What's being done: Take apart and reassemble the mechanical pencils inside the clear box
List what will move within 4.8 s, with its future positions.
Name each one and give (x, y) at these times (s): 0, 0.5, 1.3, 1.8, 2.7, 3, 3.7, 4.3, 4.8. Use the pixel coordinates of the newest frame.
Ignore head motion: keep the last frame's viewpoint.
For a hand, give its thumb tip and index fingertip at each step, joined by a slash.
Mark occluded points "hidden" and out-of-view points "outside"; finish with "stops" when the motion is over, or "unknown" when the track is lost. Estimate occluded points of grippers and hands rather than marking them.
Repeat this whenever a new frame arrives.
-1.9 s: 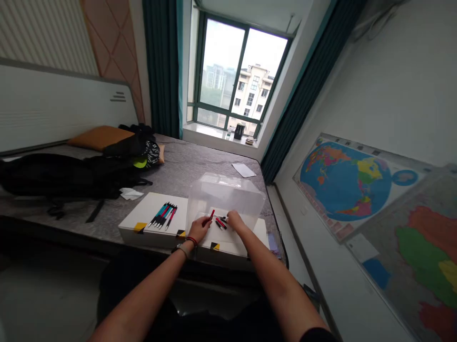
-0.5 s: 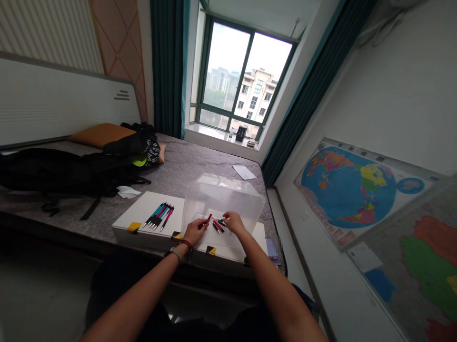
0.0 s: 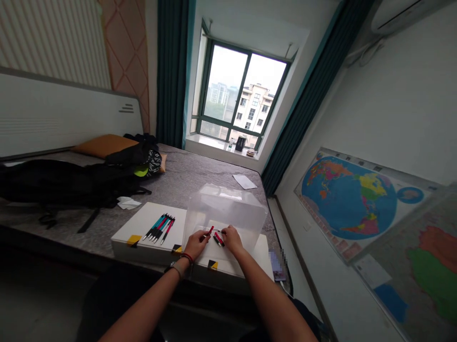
red mechanical pencil: (207, 234) (205, 237) (205, 237) (209, 239) (209, 240) stops
thin pencil tube with black end: (221, 232) (233, 230) (235, 240) (236, 239) (224, 239) stops
left hand: (210, 236)/(211, 235) (209, 236)/(212, 234) (211, 237)/(212, 234) (211, 238)/(215, 236) (211, 241)/(214, 238) (211, 240)/(214, 238) (215, 244)/(215, 241) stops
right hand: (224, 235)/(221, 234) (233, 231)/(231, 227) (235, 239)/(232, 235) (235, 239)/(232, 235) (226, 242)/(222, 238) (225, 242)/(228, 239) (231, 238)/(229, 242) (230, 240)/(230, 246) (231, 237)/(226, 247)

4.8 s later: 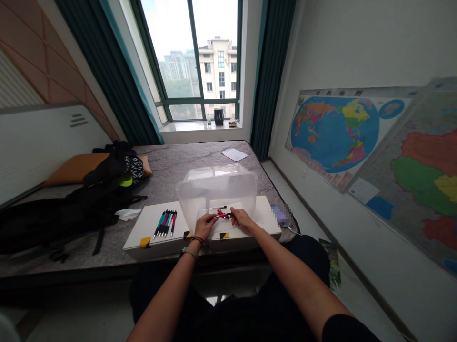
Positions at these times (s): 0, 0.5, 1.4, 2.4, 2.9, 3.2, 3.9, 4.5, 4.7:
red mechanical pencil: (216, 217) (218, 217) (217, 218) (218, 218) (217, 214) (209, 216) (201, 212) (211, 215) (212, 214)
left hand: (218, 219)/(218, 216) (218, 219)/(218, 216) (218, 219)/(218, 216) (218, 219)/(217, 216) (217, 217)/(216, 215) (213, 215)/(213, 214) (207, 210)/(207, 206) (219, 213)/(219, 212) (220, 211)/(219, 210)
right hand: (231, 208)/(231, 218) (232, 210)/(233, 216) (231, 213)/(233, 216) (231, 212)/(233, 215) (236, 206)/(235, 211) (244, 201)/(236, 206) (232, 212)/(231, 213) (241, 206)/(237, 203) (241, 210)/(236, 206)

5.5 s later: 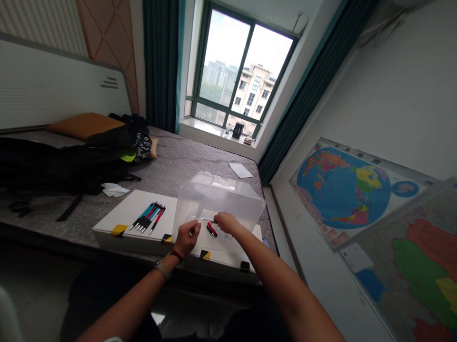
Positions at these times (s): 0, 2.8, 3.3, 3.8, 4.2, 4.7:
red mechanical pencil: (194, 228) (209, 228) (210, 227) (209, 231) (214, 230) (213, 229)
left hand: (199, 225)/(194, 235) (212, 230)/(210, 233) (212, 231)/(210, 234) (214, 232)/(211, 232) (215, 234)/(213, 233) (215, 234)/(216, 231)
right hand: (220, 225)/(215, 224) (227, 227)/(225, 223) (226, 222)/(225, 221) (223, 229)/(223, 229) (220, 233)/(218, 230) (220, 233)/(219, 231)

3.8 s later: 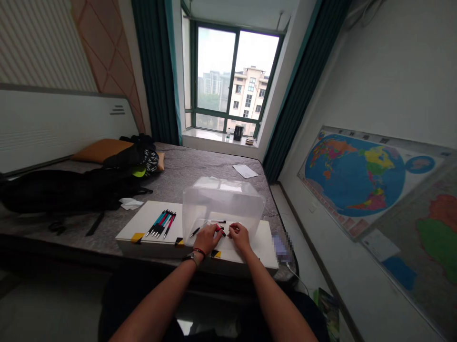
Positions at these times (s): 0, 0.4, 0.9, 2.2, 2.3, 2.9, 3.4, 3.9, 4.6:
left hand: (221, 230)/(219, 231) (223, 231)/(221, 231) (223, 231)/(224, 229) (224, 233)/(225, 230) (224, 232)/(226, 231) (224, 233)/(225, 231) (228, 237)/(223, 235) (227, 237)/(222, 236) (221, 234)/(226, 229)
right hand: (230, 227)/(230, 227) (228, 231)/(226, 228) (228, 230)/(227, 228) (230, 228)/(228, 229) (230, 228)/(228, 232) stops

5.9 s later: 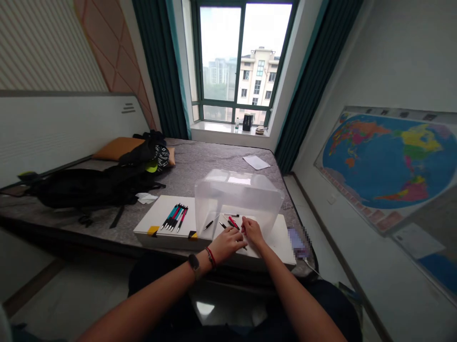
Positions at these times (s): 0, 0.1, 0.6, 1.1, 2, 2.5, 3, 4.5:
red mechanical pencil: (228, 231) (227, 237) (176, 228) (173, 205) (184, 213) (184, 216) stops
left hand: (240, 248)/(246, 247) (237, 259)/(244, 260) (185, 238)/(194, 226) (180, 202)/(177, 195) (191, 203)/(192, 197) (190, 215)/(195, 205) (203, 240)/(200, 230) (218, 220)/(219, 220)

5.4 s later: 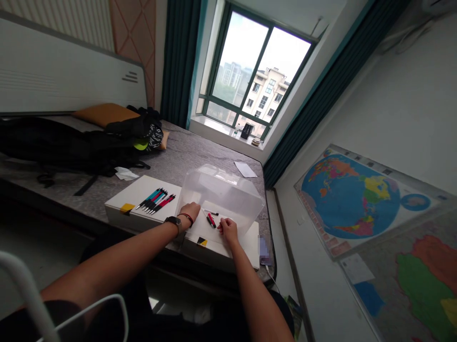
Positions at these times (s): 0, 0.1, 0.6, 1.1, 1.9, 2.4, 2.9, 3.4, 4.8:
left hand: (195, 208)/(196, 211) (196, 208)/(196, 211) (197, 209)/(197, 210) (200, 211)/(199, 211) (209, 204)/(209, 206) (203, 203)/(204, 202) (203, 203)/(203, 200) (205, 206)/(205, 204) (205, 205)/(205, 204)
right hand: (222, 218)/(221, 224) (222, 218)/(221, 224) (222, 218)/(221, 224) (222, 218)/(222, 224) (220, 216)/(220, 221) (211, 212)/(209, 213) (217, 204)/(215, 205) (220, 213)/(218, 214) (233, 215)/(230, 211)

